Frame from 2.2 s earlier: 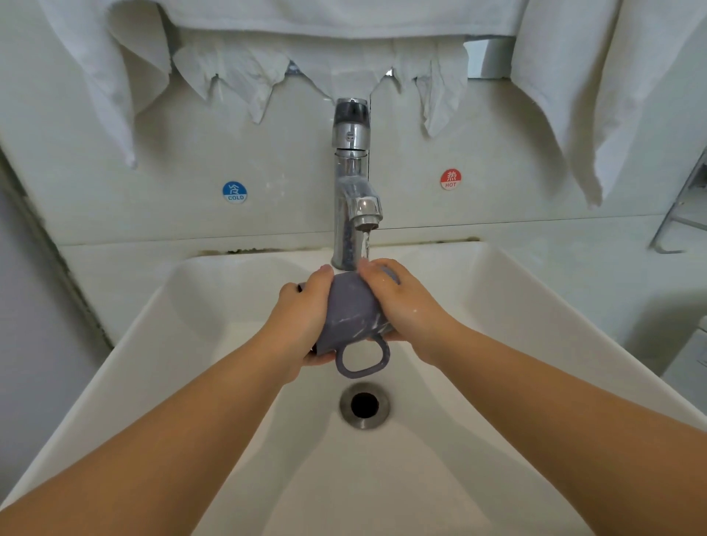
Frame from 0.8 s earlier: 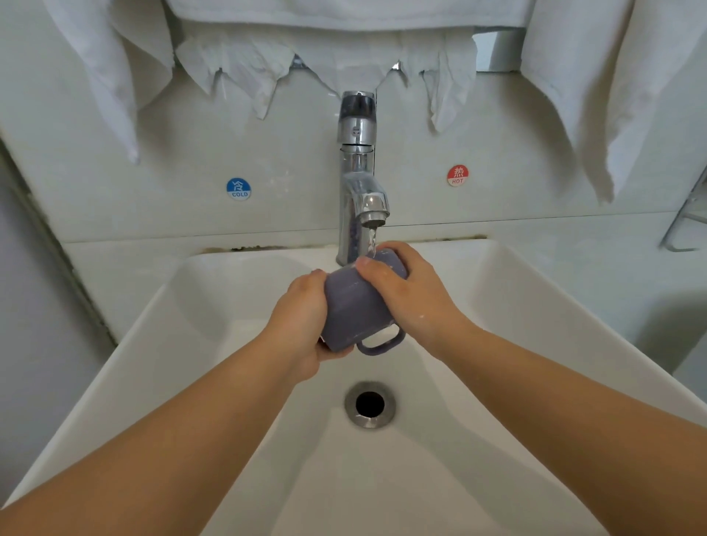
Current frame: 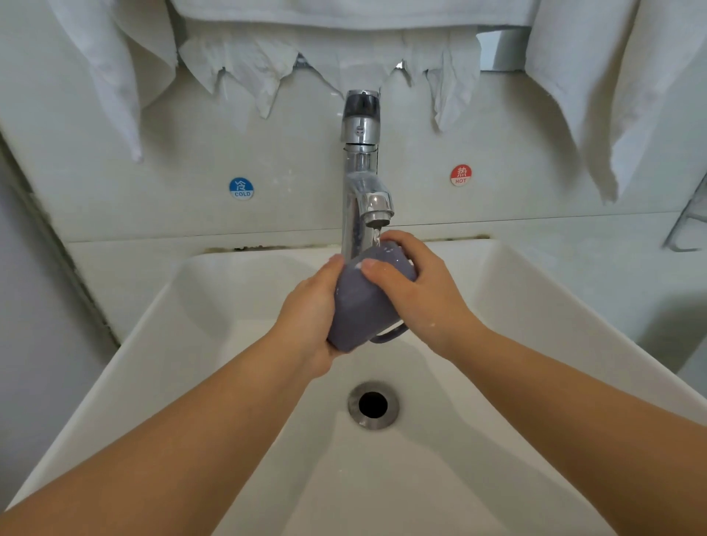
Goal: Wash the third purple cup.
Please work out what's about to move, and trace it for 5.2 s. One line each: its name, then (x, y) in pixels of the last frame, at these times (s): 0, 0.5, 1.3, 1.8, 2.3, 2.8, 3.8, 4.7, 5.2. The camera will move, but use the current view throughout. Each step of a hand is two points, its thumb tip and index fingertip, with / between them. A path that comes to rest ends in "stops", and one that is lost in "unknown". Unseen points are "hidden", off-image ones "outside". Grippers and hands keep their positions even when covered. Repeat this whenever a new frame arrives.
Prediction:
purple cup with handle: (368, 297) (367, 298) (365, 297) (357, 299) (353, 301) (360, 290) (352, 283) (361, 304) (365, 295)
left hand: (344, 258)/(362, 273) (337, 255)/(338, 270) (331, 256)/(334, 268) (310, 262)/(321, 273) (315, 266)/(334, 284) (382, 271)/(350, 256) (358, 254)/(313, 222) (388, 297)/(357, 271) (371, 343)/(370, 290)
right hand: (369, 254)/(372, 238) (374, 248)/(374, 243) (379, 243)/(371, 249) (385, 242)/(359, 243) (369, 252)/(354, 253) (396, 234)/(383, 244) (369, 248)/(359, 256) (377, 250)/(359, 266) (364, 252)/(361, 255)

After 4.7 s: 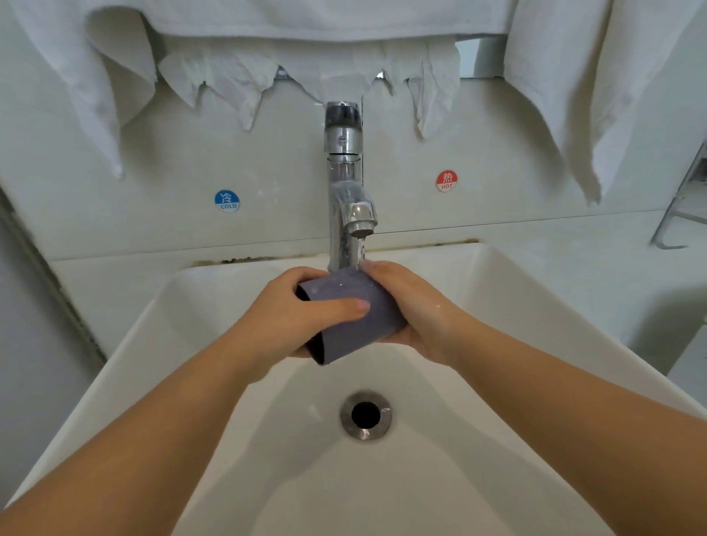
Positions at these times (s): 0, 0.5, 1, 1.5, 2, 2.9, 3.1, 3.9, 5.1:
purple cup with handle: (349, 314) (352, 305) (355, 300) (363, 303) (365, 303) (342, 316) (348, 320) (316, 320) (319, 315)
left hand: (374, 306)/(344, 281) (359, 354)/(357, 299) (362, 351)/(360, 276) (369, 353)/(369, 276) (368, 298)/(303, 247) (329, 272)/(337, 292) (338, 278)/(342, 300) (315, 271)/(306, 287) (328, 281)/(335, 293)
right hand: (364, 259)/(347, 276) (351, 262)/(349, 264) (347, 265)/(358, 260) (351, 265)/(367, 264) (372, 251)/(370, 260) (336, 310)/(349, 280) (342, 310)/(352, 285) (355, 281)/(359, 306) (345, 288)/(360, 299)

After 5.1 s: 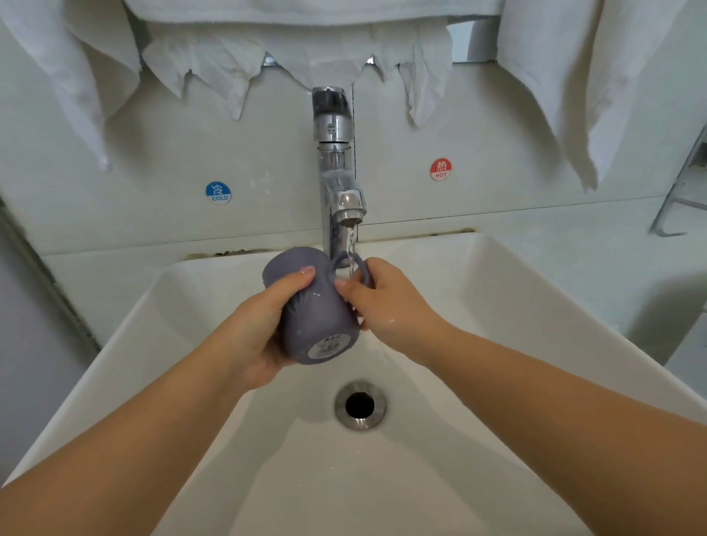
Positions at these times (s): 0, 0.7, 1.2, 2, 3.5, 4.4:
purple cup with handle: (310, 306) (320, 297) (320, 295) (300, 272) (335, 304) (327, 305)
left hand: (319, 271)/(327, 284) (320, 262)/(331, 275) (320, 258)/(322, 272) (310, 251)/(270, 237) (353, 319)/(334, 299) (317, 284)/(320, 301)
right hand: (336, 278)/(351, 289) (338, 259)/(357, 287) (340, 254)/(362, 273) (349, 272)/(356, 289) (365, 253)/(339, 259) (357, 274)/(347, 282)

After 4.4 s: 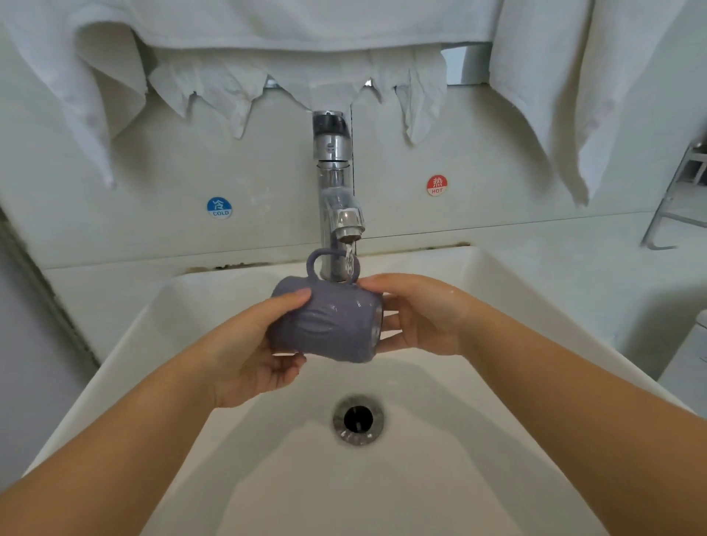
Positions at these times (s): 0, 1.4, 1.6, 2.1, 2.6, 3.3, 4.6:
purple cup with handle: (326, 319) (332, 347) (325, 351) (325, 353) (327, 337) (333, 346) (325, 330)
left hand: (317, 299)/(319, 315) (322, 306)/(344, 331) (334, 302)/(349, 338) (320, 296)/(338, 343) (307, 277)/(308, 304) (341, 298)/(335, 258) (339, 337)/(333, 261)
right hand: (355, 288)/(345, 296) (338, 269)/(337, 304) (324, 287)/(327, 309) (326, 291)/(332, 295) (336, 292)/(357, 310) (343, 288)/(359, 315) (343, 294)/(351, 312)

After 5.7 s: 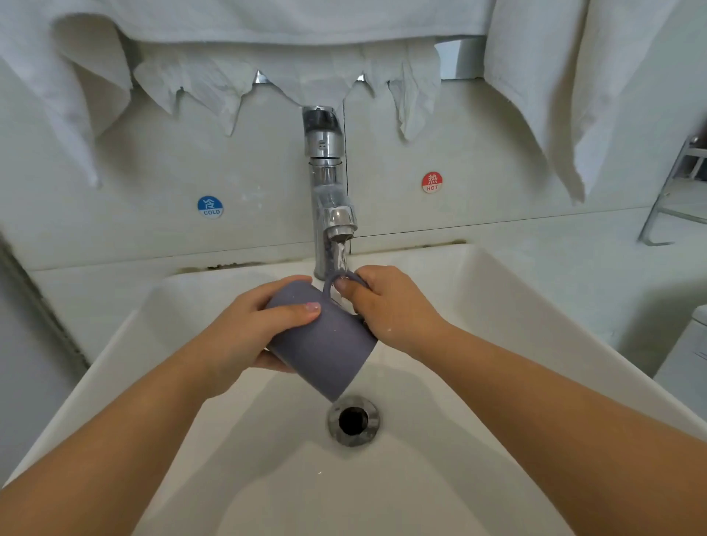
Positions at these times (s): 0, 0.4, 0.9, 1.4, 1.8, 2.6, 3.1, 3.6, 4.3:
purple cup with handle: (319, 337) (322, 329) (330, 318) (329, 331) (322, 323) (325, 316) (310, 326) (308, 325) (304, 331)
left hand: (326, 312)/(319, 279) (334, 319)/(318, 270) (319, 297)/(303, 298) (342, 347)/(342, 312) (335, 355)/(317, 287) (331, 363)/(335, 278) (296, 288)/(312, 303) (292, 285)/(303, 304) (291, 294)/(302, 315)
right hand: (336, 276)/(361, 303) (349, 289)/(360, 306) (323, 279)/(334, 291) (314, 292)/(330, 295) (317, 288)/(321, 274) (357, 310)/(345, 318) (335, 292)/(343, 318) (335, 297)/(357, 325) (340, 331)/(336, 328)

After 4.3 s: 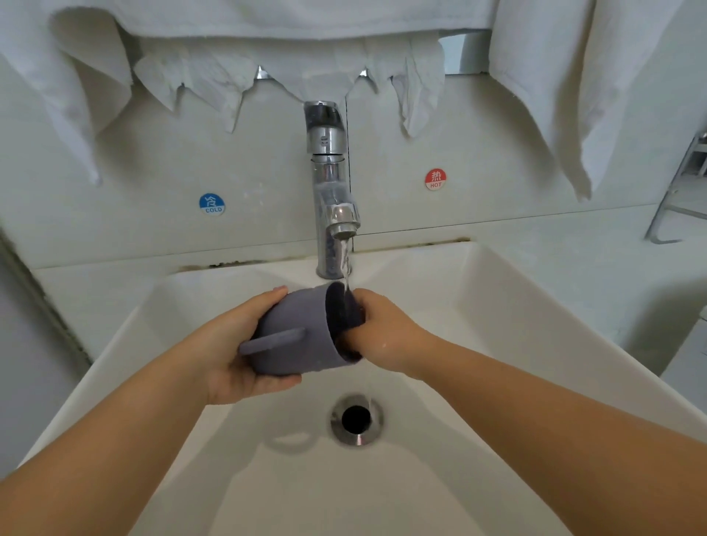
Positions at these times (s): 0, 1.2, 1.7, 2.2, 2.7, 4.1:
purple cup with handle: (306, 329) (302, 322) (314, 326) (315, 331) (308, 326) (291, 323)
left hand: (293, 292)/(304, 314) (286, 295)/(304, 301) (293, 287)/(314, 316) (297, 290)/(316, 333) (291, 295)/(303, 341) (277, 298)/(303, 352)
right hand: (342, 330)/(338, 326) (342, 324)/(342, 319) (350, 321)/(358, 332) (347, 313)/(354, 330) (342, 312)/(355, 340) (336, 306)/(352, 330)

